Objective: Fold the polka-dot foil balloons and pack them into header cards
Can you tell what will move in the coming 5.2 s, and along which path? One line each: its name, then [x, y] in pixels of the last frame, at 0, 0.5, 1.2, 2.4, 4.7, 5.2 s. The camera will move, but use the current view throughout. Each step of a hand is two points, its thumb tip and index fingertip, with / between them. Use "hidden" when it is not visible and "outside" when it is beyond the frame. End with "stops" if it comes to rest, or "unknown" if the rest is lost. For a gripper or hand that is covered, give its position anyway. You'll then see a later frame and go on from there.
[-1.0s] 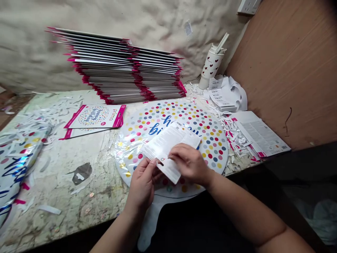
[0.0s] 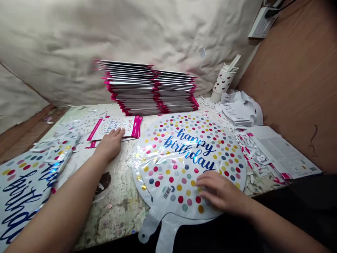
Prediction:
polka-dot foil birthday balloon: [190, 156] [196, 160] [200, 155] [193, 134] [198, 146] [199, 149]
left hand: [119, 138]/[125, 129] [185, 225]/[198, 216] [141, 174]/[141, 149] [147, 147]/[145, 150] unknown
right hand: [203, 194]/[196, 184] [209, 216]/[200, 214] [205, 182]/[203, 187] [228, 135]/[228, 139] [167, 158]/[158, 153] [157, 160]/[152, 159]

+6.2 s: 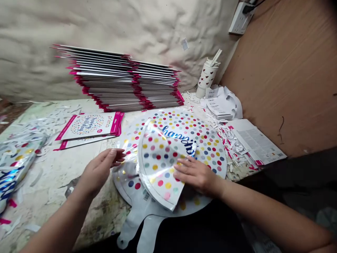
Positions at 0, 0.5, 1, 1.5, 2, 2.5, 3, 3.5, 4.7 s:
polka-dot foil birthday balloon: [163, 162] [160, 168] [164, 167] [162, 173] [173, 168] [162, 164] [159, 163] [158, 166] [152, 156]
left hand: [120, 151]/[125, 153] [150, 150]/[154, 152] unknown
right hand: [185, 179]/[176, 175] [183, 183]/[175, 181] [185, 185]/[177, 183] [187, 185]/[177, 184] [189, 141]/[189, 143] [180, 147]/[182, 138] [187, 163]/[185, 145] [191, 174]/[185, 175] [174, 166]/[172, 167]

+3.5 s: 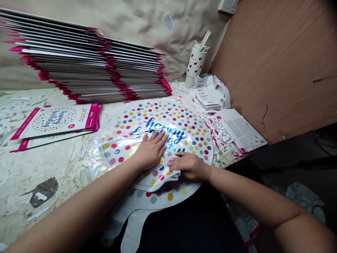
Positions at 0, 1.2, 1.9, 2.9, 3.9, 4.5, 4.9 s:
polka-dot foil birthday balloon: [142, 162] [134, 152] [180, 176] [165, 152] [155, 147] [156, 174] [193, 135]
pink and white header card: [240, 129] [240, 129] [240, 129] [240, 129] [245, 129] [190, 159] [190, 157]
left hand: [166, 148]/[168, 136] [144, 176]/[143, 156] [163, 179]/[170, 174] [157, 176]/[160, 169] [151, 146]/[150, 142] [135, 187]/[153, 165] [193, 189]/[196, 170]
right hand: [178, 167]/[171, 169] [159, 161]/[157, 161] [190, 175]/[183, 175] [168, 160]/[161, 147] [259, 151]/[252, 140] [185, 205]/[178, 148] [196, 137]/[197, 133]

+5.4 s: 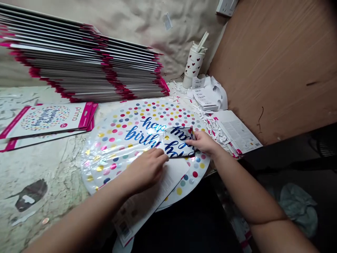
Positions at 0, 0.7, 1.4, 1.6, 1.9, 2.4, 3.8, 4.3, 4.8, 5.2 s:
polka-dot foil birthday balloon: [179, 143] [180, 157] hidden hidden hidden hidden hidden hidden hidden hidden
pink and white header card: [153, 193] [147, 197] [145, 171] [154, 160] [160, 171] [168, 178] [139, 165] [140, 160] [133, 155] [136, 153]
left hand: [161, 167]/[163, 168] [170, 170]/[168, 170] [157, 152]/[158, 151] [156, 145]/[155, 131] [154, 155]/[156, 142] [155, 159]/[151, 180] [113, 189]/[127, 175] [142, 194]/[143, 187] [125, 200]/[125, 204] [124, 175]/[125, 172]
right hand: [186, 143]/[187, 142] [183, 159]/[184, 155] [174, 148]/[171, 131] [170, 154]/[164, 140] [168, 159]/[161, 145] [159, 156]/[157, 158] [165, 178]/[154, 173] [160, 183]/[161, 178] [150, 177]/[144, 169] [139, 189]/[136, 181]

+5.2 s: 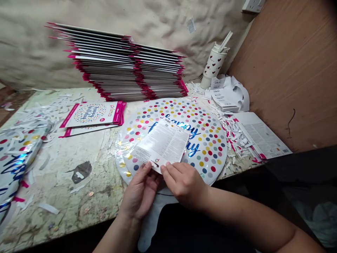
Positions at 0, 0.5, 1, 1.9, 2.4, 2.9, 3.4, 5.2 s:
pink and white header card: [162, 145] [177, 149] [172, 135] [86, 112] stops
polka-dot foil birthday balloon: [174, 138] [174, 138] [174, 138] [173, 141] [174, 136] [172, 139] [172, 120] [170, 129]
left hand: [153, 164]/[153, 161] [153, 163]/[155, 167] [142, 160]/[128, 130] [165, 202]/[175, 193] [121, 169]/[136, 160] [131, 170]/[153, 160] [127, 134]/[129, 139] unknown
right hand: [165, 177]/[162, 170] [178, 169]/[171, 173] [189, 139]/[184, 133] [186, 191]/[180, 190] [193, 165]/[184, 165] [219, 168]/[208, 150] [217, 122]/[215, 127] [142, 149]/[134, 142]

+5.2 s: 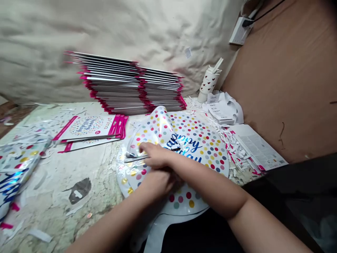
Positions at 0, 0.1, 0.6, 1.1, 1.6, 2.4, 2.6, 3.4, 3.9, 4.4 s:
polka-dot foil birthday balloon: [171, 142] [170, 140] [169, 142] [169, 135] [167, 173] [163, 161] [163, 162] [190, 177] [195, 176] [190, 161]
right hand: [145, 163]/[136, 156] [150, 158]/[144, 151] [149, 148]/[147, 149] [194, 155]/[186, 154] [201, 183]/[191, 182] [189, 148]/[190, 146] [176, 165]/[176, 147] [207, 179]/[214, 152] [205, 185]/[199, 183] [198, 155]/[195, 144]

